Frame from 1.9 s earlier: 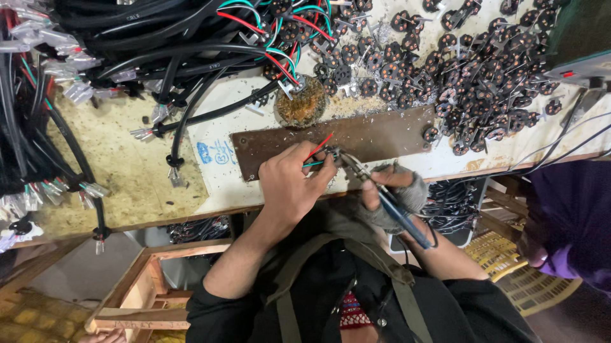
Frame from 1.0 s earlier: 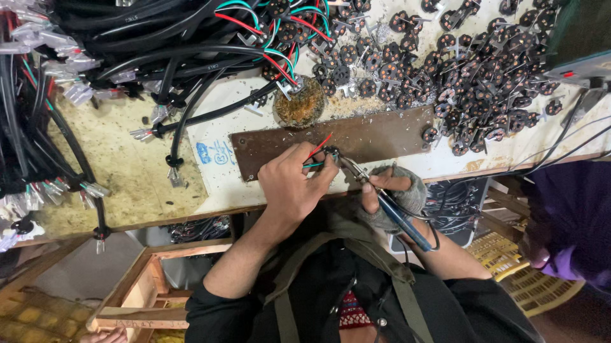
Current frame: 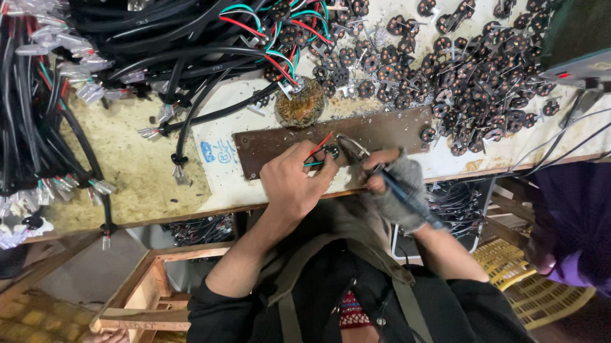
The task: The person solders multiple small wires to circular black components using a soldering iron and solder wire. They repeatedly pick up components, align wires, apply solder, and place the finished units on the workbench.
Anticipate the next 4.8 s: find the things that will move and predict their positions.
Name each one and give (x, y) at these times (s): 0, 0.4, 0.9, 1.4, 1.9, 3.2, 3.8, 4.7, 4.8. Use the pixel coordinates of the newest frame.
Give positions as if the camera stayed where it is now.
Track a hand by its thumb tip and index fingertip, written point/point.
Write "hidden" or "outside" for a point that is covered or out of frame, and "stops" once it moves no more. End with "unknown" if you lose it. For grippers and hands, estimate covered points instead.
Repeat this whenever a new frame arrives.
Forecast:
blue-handled soldering iron: (395, 188) (378, 178) (382, 170) (382, 170) (386, 166) (362, 186) (384, 204) (391, 198) (389, 199)
black cable with red and green wires: (305, 163) (306, 163) (315, 164) (295, 180) (302, 179) (313, 175) (309, 169) (311, 160) (310, 158)
right hand: (363, 178)/(376, 159) (335, 152)/(367, 144) (340, 157)/(374, 141) (345, 154)/(377, 144) (341, 155)/(375, 136) (328, 169)/(359, 157) (357, 181)/(369, 173) (367, 178)/(379, 173) (367, 180)/(380, 174)

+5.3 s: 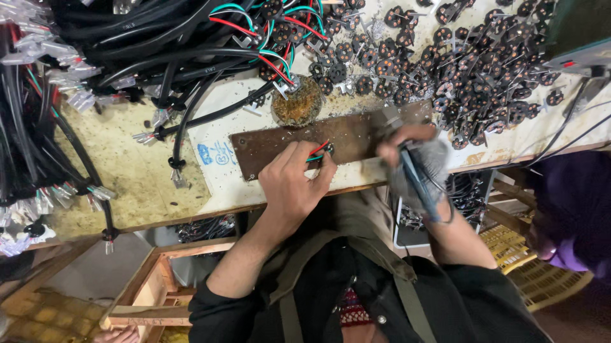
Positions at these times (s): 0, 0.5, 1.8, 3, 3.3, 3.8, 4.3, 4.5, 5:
blue-handled soldering iron: (411, 170) (451, 118) (390, 182) (373, 182) (361, 174) (369, 181) (369, 181) (381, 187) (373, 210)
black cable with red and green wires: (308, 159) (307, 158) (305, 161) (289, 172) (296, 172) (307, 184) (316, 164) stops
left hand: (327, 153)/(319, 151) (325, 154)/(317, 151) (323, 151)/(319, 145) (308, 146)/(305, 148) (316, 150)/(314, 152) (338, 175)/(334, 174) (329, 161)/(318, 160) (328, 160)/(316, 160) (325, 160)/(316, 154)
right hand: (378, 144)/(400, 134) (420, 76)/(454, 73) (388, 152)/(376, 133) (333, 156)/(367, 143) (327, 155)/(357, 144) (337, 177)/(363, 152) (338, 167)/(363, 145) (357, 168)/(378, 161) (353, 183)/(363, 194)

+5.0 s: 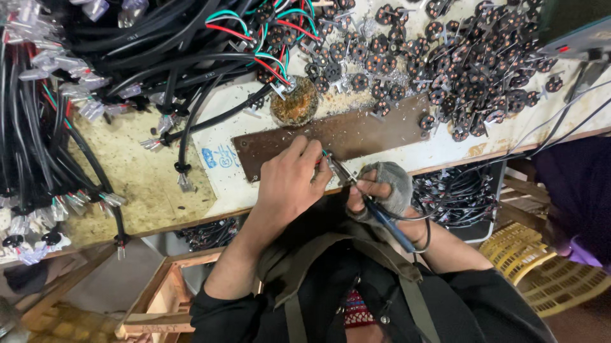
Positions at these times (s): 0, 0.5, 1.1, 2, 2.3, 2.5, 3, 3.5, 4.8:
blue-handled soldering iron: (376, 209) (379, 210) (397, 197) (392, 201) (393, 199) (379, 207) (390, 200) (405, 137) (376, 167)
round black component: (381, 109) (381, 109) (381, 109) (381, 109) (381, 109) (381, 109) (381, 109) (383, 106) (340, 151)
right hand: (356, 183)/(366, 194) (355, 190)/(363, 187) (369, 175)/(380, 168) (358, 181)/(363, 179) (360, 172)/(367, 167) (356, 182)/(361, 180) (363, 173)/(372, 180) (379, 112)/(407, 102) (336, 154)/(363, 134)

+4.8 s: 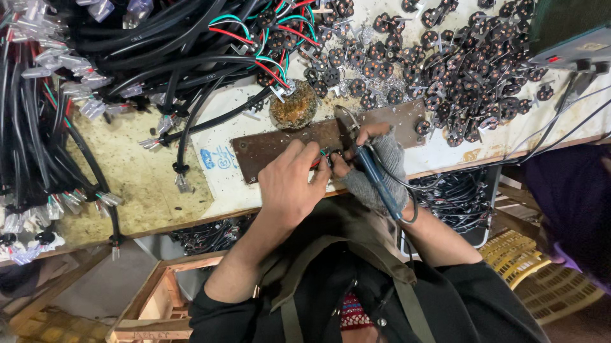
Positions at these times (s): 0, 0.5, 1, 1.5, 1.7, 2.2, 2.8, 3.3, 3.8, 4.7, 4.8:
blue-handled soldering iron: (372, 171) (370, 171) (365, 177) (369, 181) (372, 183) (390, 185) (388, 165) (383, 165) (379, 167) (380, 191) (386, 194)
black cable with red and green wires: (312, 166) (265, 203) (13, 156) outside outside hidden hidden hidden hidden hidden hidden
black cable with red and green wires: hidden hidden hidden hidden hidden (326, 189) (310, 177) (282, 193) (300, 192) (308, 180) (308, 179)
left hand: (325, 162)/(315, 155) (280, 208)/(278, 197) (67, 169)/(13, 168) (8, 183)/(8, 184) outside (319, 201)/(317, 199) (331, 161)/(329, 156) (331, 182)/(326, 172) (326, 178)/(321, 170) (328, 170)/(326, 166) (328, 168)/(326, 165)
right hand: (333, 158)/(360, 139) (332, 156)/(362, 140) (331, 157)/(357, 145) (338, 159)/(359, 149) (339, 169)/(354, 157) (349, 169)/(385, 146) (346, 157)/(380, 137) (341, 168)/(365, 135) (339, 160)/(372, 141) (352, 175)/(381, 156) (360, 176)/(378, 163)

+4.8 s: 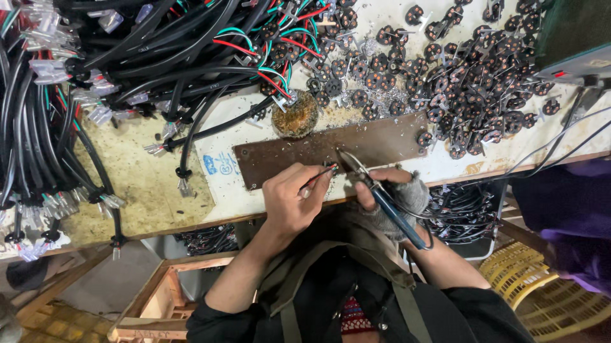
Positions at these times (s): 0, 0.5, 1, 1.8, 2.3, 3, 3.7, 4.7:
blue-handled soldering iron: (386, 202) (384, 220) (393, 214) (380, 219) (384, 217) (386, 217) (383, 227) (381, 226)
right hand: (360, 183)/(379, 171) (366, 193)/(376, 196) (366, 189)/(376, 182) (364, 190)/(373, 188) (362, 193)/(370, 192) (357, 192)/(370, 189) (359, 198)/(367, 196) (366, 191)/(370, 198)

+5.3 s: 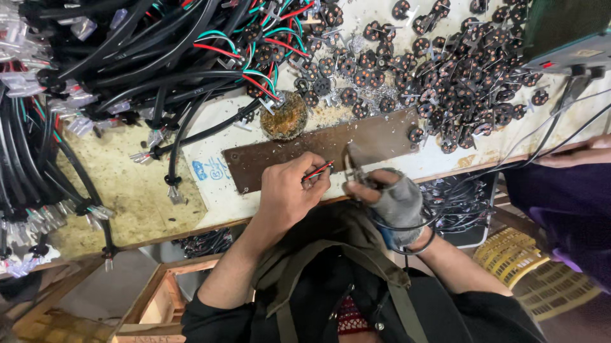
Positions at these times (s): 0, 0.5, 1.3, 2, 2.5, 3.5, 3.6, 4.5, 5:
blue-handled soldering iron: (377, 212) (383, 204) (373, 202) (380, 181) (382, 184) (365, 196) (363, 196) (364, 190) (375, 222)
black cable with red and green wires: (304, 179) (302, 181) (305, 180) (295, 184) (313, 183) (314, 185) (313, 188) (307, 180) (307, 178)
left hand: (328, 172)/(321, 167) (328, 169)/(321, 165) (329, 175)/(320, 166) (328, 172)/(322, 164) (328, 178)/(327, 173) (324, 172)/(327, 169) (326, 173)/(329, 170) (327, 176)/(315, 179) (326, 172)/(316, 176)
right hand: (356, 191)/(352, 184) (362, 186)/(370, 171) (339, 180)/(356, 161) (341, 162)/(372, 156) (342, 171)/(372, 160) (352, 173)/(361, 162) (331, 184)/(355, 167) (331, 180)/(352, 164) (351, 199)/(361, 195)

